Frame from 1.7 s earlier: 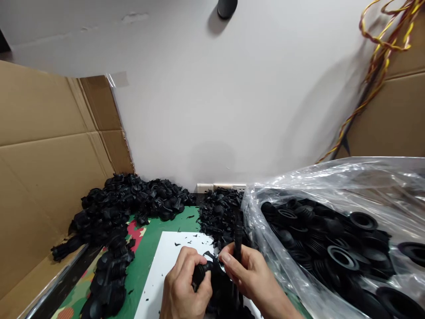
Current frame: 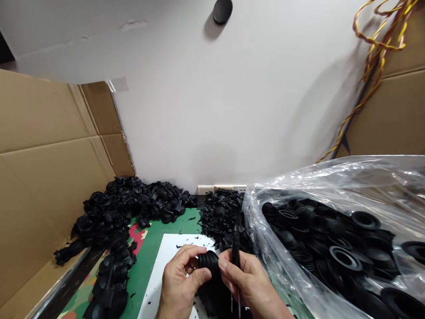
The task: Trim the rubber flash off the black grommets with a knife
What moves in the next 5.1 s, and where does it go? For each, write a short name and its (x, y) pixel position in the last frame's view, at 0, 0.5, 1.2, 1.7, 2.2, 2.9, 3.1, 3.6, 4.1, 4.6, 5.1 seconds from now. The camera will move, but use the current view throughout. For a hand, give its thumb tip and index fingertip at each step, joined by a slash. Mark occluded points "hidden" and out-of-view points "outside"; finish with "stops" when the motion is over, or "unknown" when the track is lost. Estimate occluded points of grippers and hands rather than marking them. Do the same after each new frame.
black-handled trimming tool: (236, 261) (232, 262) (233, 262) (231, 262) (233, 262) (255, 257) (247, 261) (243, 260) (261, 248) (238, 253) (227, 263)
black ribbed rubber grommet: (209, 263) (207, 264) (208, 266) (206, 266) (205, 268) stops
left hand: (211, 267)/(207, 251) (210, 273)/(206, 252) (218, 276)/(211, 255) (214, 275)/(213, 255) (211, 272)/(209, 262) (205, 268)/(205, 272) (205, 267)/(206, 272) (206, 268)/(208, 273) (207, 269)/(207, 273) (207, 268)/(207, 268) (209, 269)/(210, 269)
right hand: (215, 256)/(222, 270) (211, 261)/(216, 271) (211, 259)/(220, 277) (211, 261)/(220, 280) (214, 259)/(223, 277) (231, 259)/(223, 251) (225, 263)/(221, 260) (224, 264)/(220, 263) (237, 243)/(235, 243) (221, 247)/(225, 263) (210, 259)/(215, 277)

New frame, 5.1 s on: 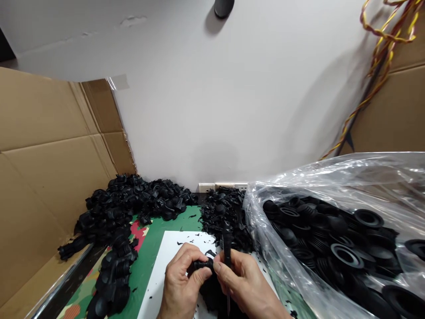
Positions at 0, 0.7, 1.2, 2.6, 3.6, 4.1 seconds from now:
black-handled trimming tool: (227, 260) (228, 258) (232, 256) (242, 257) (241, 248) (229, 259)
right hand: (210, 256)/(214, 273) (212, 254)/(216, 271) (213, 251)/(220, 266) (222, 261)/(220, 257) (224, 243)/(227, 261) (213, 259)/(217, 276)

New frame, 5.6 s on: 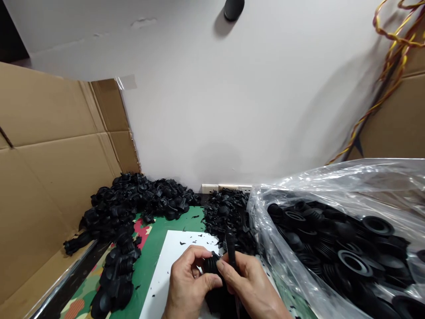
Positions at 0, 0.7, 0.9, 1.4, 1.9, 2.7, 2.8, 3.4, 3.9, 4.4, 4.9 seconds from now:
black-handled trimming tool: (232, 261) (234, 264) (233, 264) (232, 265) (237, 260) (262, 247) (255, 250) (249, 266) (246, 274) (261, 247) (256, 247)
left hand: (217, 278)/(211, 257) (219, 280)/(214, 256) (219, 282)/(213, 250) (216, 281)/(207, 246) (220, 281)/(209, 247) (211, 268)/(203, 253) (211, 269)/(203, 254) (224, 275)/(206, 261) (226, 282)/(207, 266) (217, 278)/(210, 264) (216, 276)/(208, 262)
right hand: (215, 257)/(223, 279) (219, 258)/(224, 277) (218, 258)/(225, 279) (215, 259)/(222, 283) (216, 257)/(219, 270) (244, 244)/(237, 240) (235, 249)/(232, 248) (220, 265)/(221, 259) (218, 269)/(215, 271) (240, 244)/(238, 245) (237, 249)/(235, 255)

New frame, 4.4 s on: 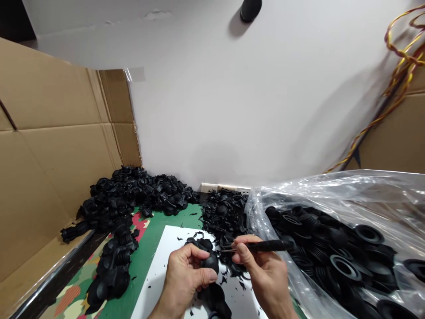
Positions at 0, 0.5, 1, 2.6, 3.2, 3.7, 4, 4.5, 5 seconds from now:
black-handled trimming tool: (259, 245) (254, 245) (222, 254) (335, 218) (269, 228) (237, 262) (236, 258) (260, 239) (249, 243)
black ribbed rubber grommet: (210, 263) (209, 262) (210, 259) hidden (330, 217) stops
black ribbed rubber grommet: hidden hidden hidden (190, 251) (203, 255) (200, 265) (203, 267) (203, 266) (200, 259)
left hand: (214, 272)/(208, 259) (213, 271)/(205, 257) (217, 271)/(210, 253) (192, 236)/(190, 251) (204, 245)/(201, 255) (201, 246)/(197, 266) (204, 255)/(196, 250) (208, 267)/(205, 253) (204, 266)/(201, 247)
right hand: (239, 241)/(236, 243) (236, 246)/(232, 252) (211, 259)/(205, 251) (314, 217)/(302, 209) (247, 233)/(239, 229) (215, 264)/(214, 262) (216, 258)/(215, 265) (243, 233)/(242, 237) (236, 242)/(231, 249)

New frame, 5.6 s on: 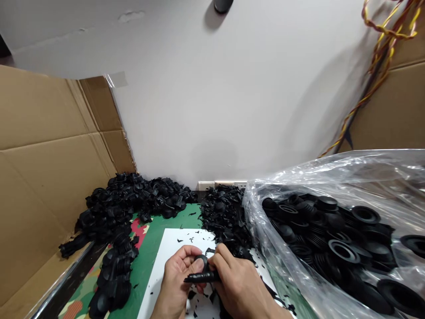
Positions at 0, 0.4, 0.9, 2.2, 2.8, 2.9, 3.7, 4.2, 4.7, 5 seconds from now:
black-handled trimming tool: (205, 277) (227, 237) (228, 244) (219, 254) (243, 229) (233, 235) (227, 262) (196, 300) (242, 254) (213, 301)
black ribbed rubber grommet: (201, 264) (198, 268) (197, 263) (204, 265) (203, 261) (196, 263) (189, 257) (197, 258) (190, 260) (192, 259)
left hand: (205, 254)/(201, 254) (200, 263)/(201, 261) (198, 256)/(192, 254) (206, 257)/(205, 257) (202, 252)/(204, 255) (195, 248)/(198, 249) (179, 242)/(193, 246) (196, 261)/(197, 250) (180, 246)/(197, 245) (185, 251)/(193, 246)
right hand: (218, 268)/(210, 271) (231, 242)/(225, 247) (221, 241)/(223, 253) (214, 250)/(215, 268) (236, 226)/(235, 238) (225, 232)/(227, 245) (216, 255)/(210, 263) (206, 273)/(199, 282) (229, 244)/(233, 263) (207, 270)/(198, 270)

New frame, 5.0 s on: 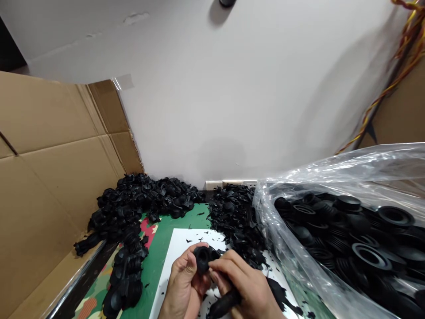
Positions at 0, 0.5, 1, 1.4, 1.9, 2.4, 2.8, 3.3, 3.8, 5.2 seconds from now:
black-handled trimming tool: (226, 303) (216, 289) (230, 309) (212, 310) (227, 303) (215, 302) (214, 302) (212, 303) (257, 256) (255, 260)
left hand: (195, 251)/(203, 246) (199, 255)/(208, 250) (192, 248)/(203, 248) (200, 256)/(208, 251) (193, 248)/(211, 254) (195, 251)/(205, 251) (200, 255)/(208, 250) (202, 258)/(209, 251) (191, 244)/(211, 252) (191, 244)/(207, 250)
right hand: (219, 271)/(209, 270) (225, 261)/(220, 270) (214, 277)/(207, 279) (215, 275)/(209, 282) (223, 266)/(223, 278) (213, 273)/(204, 274) (212, 271)/(205, 279) (213, 271)/(207, 282) (240, 245)/(243, 262) (235, 243)/(231, 260)

